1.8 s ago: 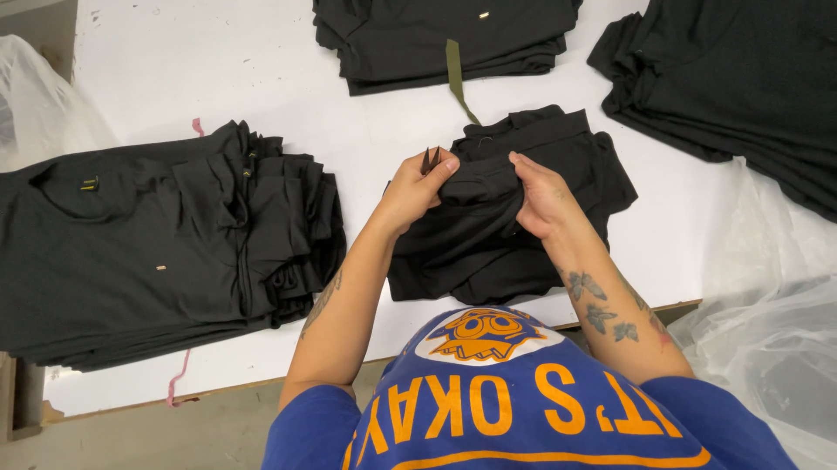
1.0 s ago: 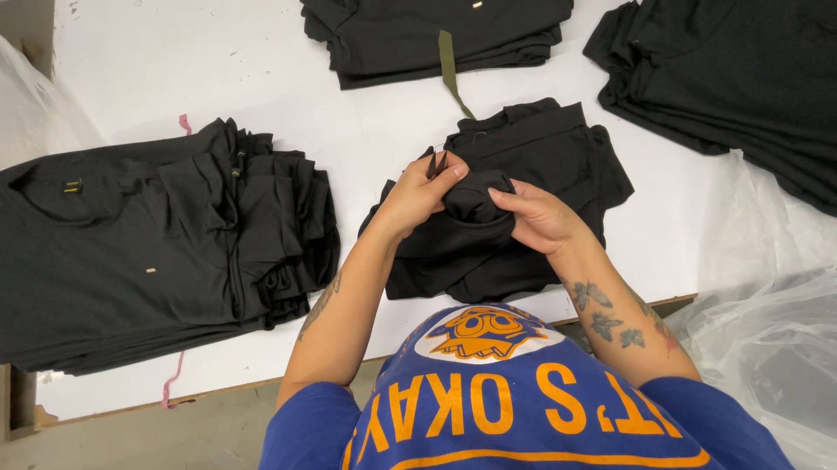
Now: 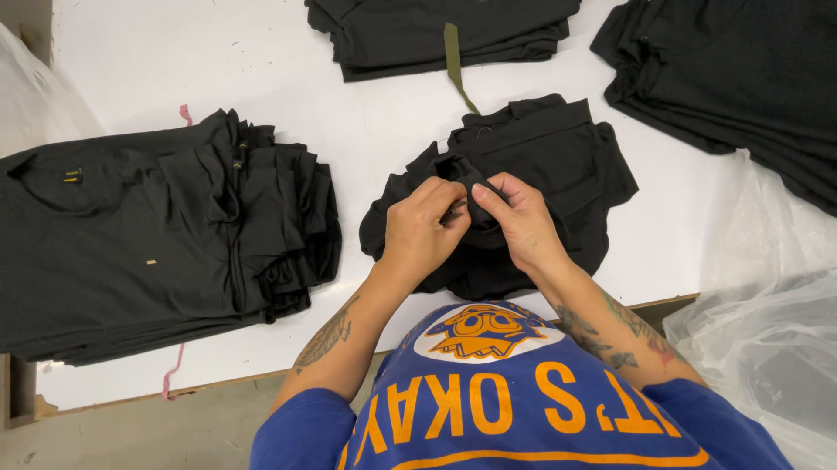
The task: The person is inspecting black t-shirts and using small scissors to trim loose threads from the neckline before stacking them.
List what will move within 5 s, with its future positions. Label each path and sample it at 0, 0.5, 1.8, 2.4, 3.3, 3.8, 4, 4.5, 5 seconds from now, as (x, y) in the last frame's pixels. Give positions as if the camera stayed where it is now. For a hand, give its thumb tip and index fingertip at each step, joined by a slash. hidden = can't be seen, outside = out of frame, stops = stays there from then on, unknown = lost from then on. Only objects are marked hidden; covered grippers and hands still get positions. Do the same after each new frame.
small black thread snips: (440, 183) (443, 196) (151, 228) (85, 244) (26, 258) outside hidden hidden hidden
black t-shirt: (487, 235) (482, 235) (449, 185) (93, 197) (166, 235) (164, 224) (264, 213) (507, 185) (507, 185)
black t-shirt: (118, 245) (118, 245) (118, 245) (118, 245) (118, 245) (118, 245) (118, 245) (118, 245) (148, 249)
left hand: (461, 200)/(466, 196) (447, 210)/(445, 187) (192, 211)/(190, 229) outside (45, 252)/outside outside (128, 364)/(129, 357) (33, 325)/(21, 320) (41, 200)/(47, 176)

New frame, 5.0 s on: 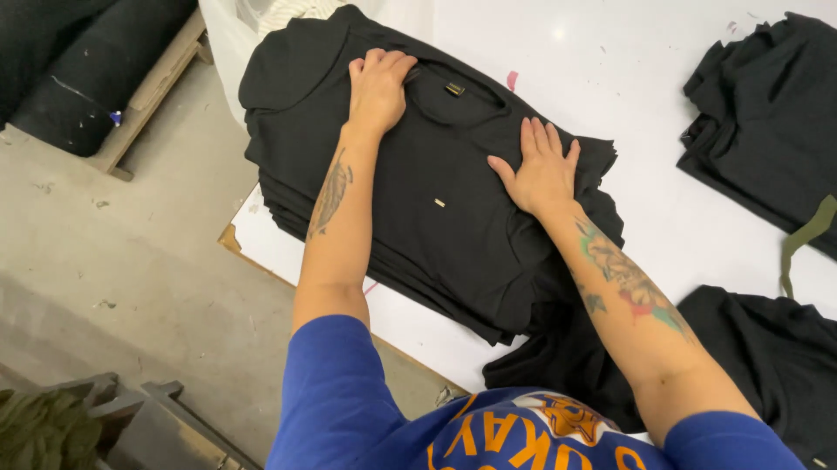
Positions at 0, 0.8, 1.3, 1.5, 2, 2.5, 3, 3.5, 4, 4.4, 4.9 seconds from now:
small black thread snips: hidden (408, 52) (398, 145) (414, 147) (339, 155) (436, 123) (403, 108) hidden hidden hidden (585, 326)
black t-shirt: (752, 366) (752, 366) (752, 366) (752, 366) (752, 366) (752, 366) (752, 366) (731, 387) (734, 383) (754, 381) (755, 400)
left hand: (392, 75)/(415, 61) (398, 58)/(410, 37) (404, 154)/(393, 121) (415, 160)/(408, 127) (354, 156)/(333, 134) (423, 127)/(432, 99) (395, 116)/(403, 87) (569, 373)/(575, 353) (571, 377)/(553, 341) (582, 323)/(583, 330) (625, 357)/(617, 324)
right hand: (490, 156)/(522, 118) (506, 110)/(509, 104) (457, 127)/(462, 127) (469, 108)/(470, 111) (553, 163)/(566, 160) (591, 213)/(605, 217) (616, 225)/(627, 246) (630, 345)/(648, 342) (763, 407)/outside outside outside

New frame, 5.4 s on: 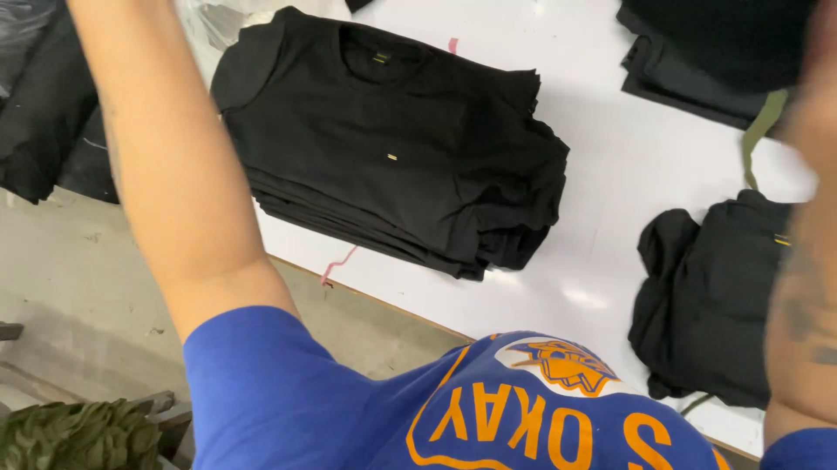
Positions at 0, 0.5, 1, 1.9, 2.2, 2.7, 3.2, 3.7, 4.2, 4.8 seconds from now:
small black thread snips: (321, 170) (216, 134) (186, 154) (387, 78) hidden hidden hidden (686, 218) (676, 204) (662, 185)
black t-shirt: (502, 184) (370, 118) (357, 147) (357, 132) (368, 134) stops
black t-shirt: (732, 300) (732, 300) (732, 300) (732, 300) (730, 303) (729, 265) (687, 309) (667, 313) (672, 314) (701, 319)
left hand: outside (234, 124)/(237, 135) (209, 147)/(191, 145) (399, 73)/(400, 57) (602, 196)/(615, 193) (724, 293)/(698, 284) (616, 279)/(602, 267) (688, 232)/(683, 211) (692, 202)/(693, 198) (691, 200)/(675, 206)
right hand: (812, 40)/(813, 8) (443, 190)/(458, 208) (445, 260)/(447, 255) (787, 355)/(788, 348) outside (823, 292)/(828, 280) (819, 385)/outside (791, 267)/(785, 265) (826, 306)/(816, 295) outside

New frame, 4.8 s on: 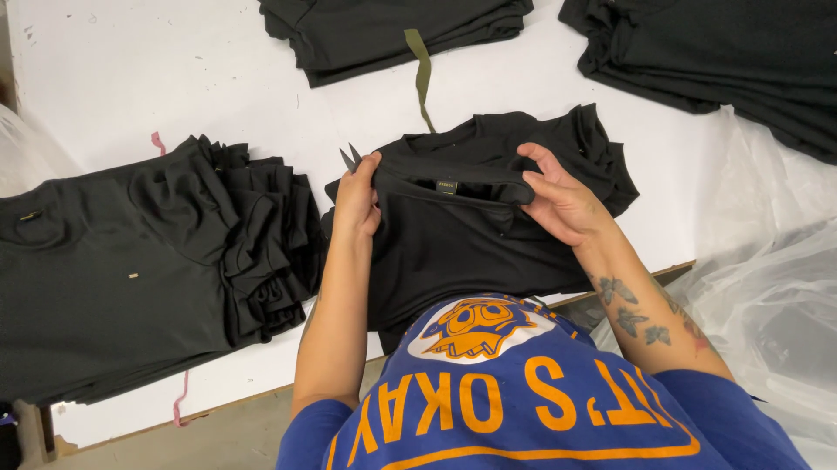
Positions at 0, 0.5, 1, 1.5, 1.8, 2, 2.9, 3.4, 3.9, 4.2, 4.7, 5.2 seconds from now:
small black thread snips: (351, 159) (343, 166) (330, 312) hidden hidden hidden hidden hidden hidden hidden hidden (450, 207)
black t-shirt: (458, 235) (454, 233) (465, 228) hidden hidden hidden (102, 275) stops
black t-shirt: hidden hidden hidden (323, 329) (323, 329) (323, 329) (457, 223) (477, 228) (469, 250) (475, 255) stops
left hand: (377, 156)/(377, 166) (368, 164)/(369, 165) (354, 307)/(350, 311) unknown
right hand: (525, 177)/(520, 150) (529, 169)/(531, 136) (596, 248)/(618, 253) unknown

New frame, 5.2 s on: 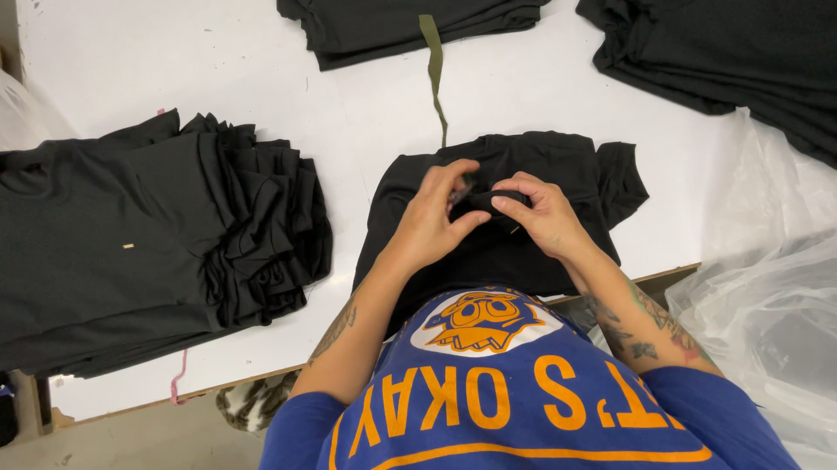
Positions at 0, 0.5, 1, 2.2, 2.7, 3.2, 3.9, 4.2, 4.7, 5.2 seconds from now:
small black thread snips: (462, 189) (478, 203) (471, 192) (156, 100) (370, 133) (461, 147) (452, 147) (442, 136) (467, 162) (498, 195)
black t-shirt: (487, 242) (486, 244) (487, 242) (502, 42) (498, 220) (501, 217) (504, 223) (496, 223) (503, 237) (511, 239)
left hand: (481, 211)/(470, 166) (467, 212)/(481, 188) (460, 202)/(472, 177) (219, 92)/(209, 96) (375, 245)/(370, 234) (470, 148)/(463, 148) (449, 157)/(453, 142) (437, 145)/(443, 124) (529, 188)/(538, 163) (522, 195)/(524, 186)

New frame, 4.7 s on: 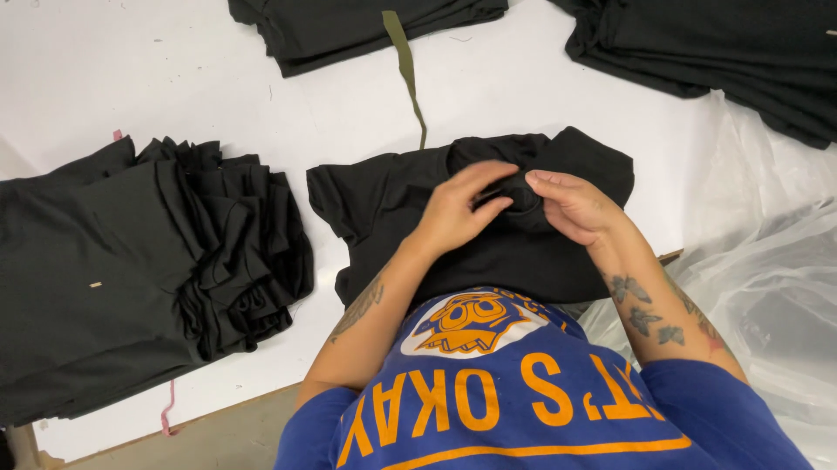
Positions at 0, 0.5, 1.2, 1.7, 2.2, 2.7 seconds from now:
small black thread snips: (441, 169) (474, 204) (327, 265) (293, 279) hidden hidden
black t-shirt: (484, 242) (492, 248) (483, 235) (437, 247) (238, 260) (53, 273)
left hand: (506, 196)/(512, 171) (499, 203)/(500, 193) (347, 260)/(333, 254) (312, 272)/(314, 274) unknown
right hand: (531, 182)/(513, 182) (517, 202)/(512, 190) (598, 256)/(631, 251) (590, 222)/(570, 219) unknown

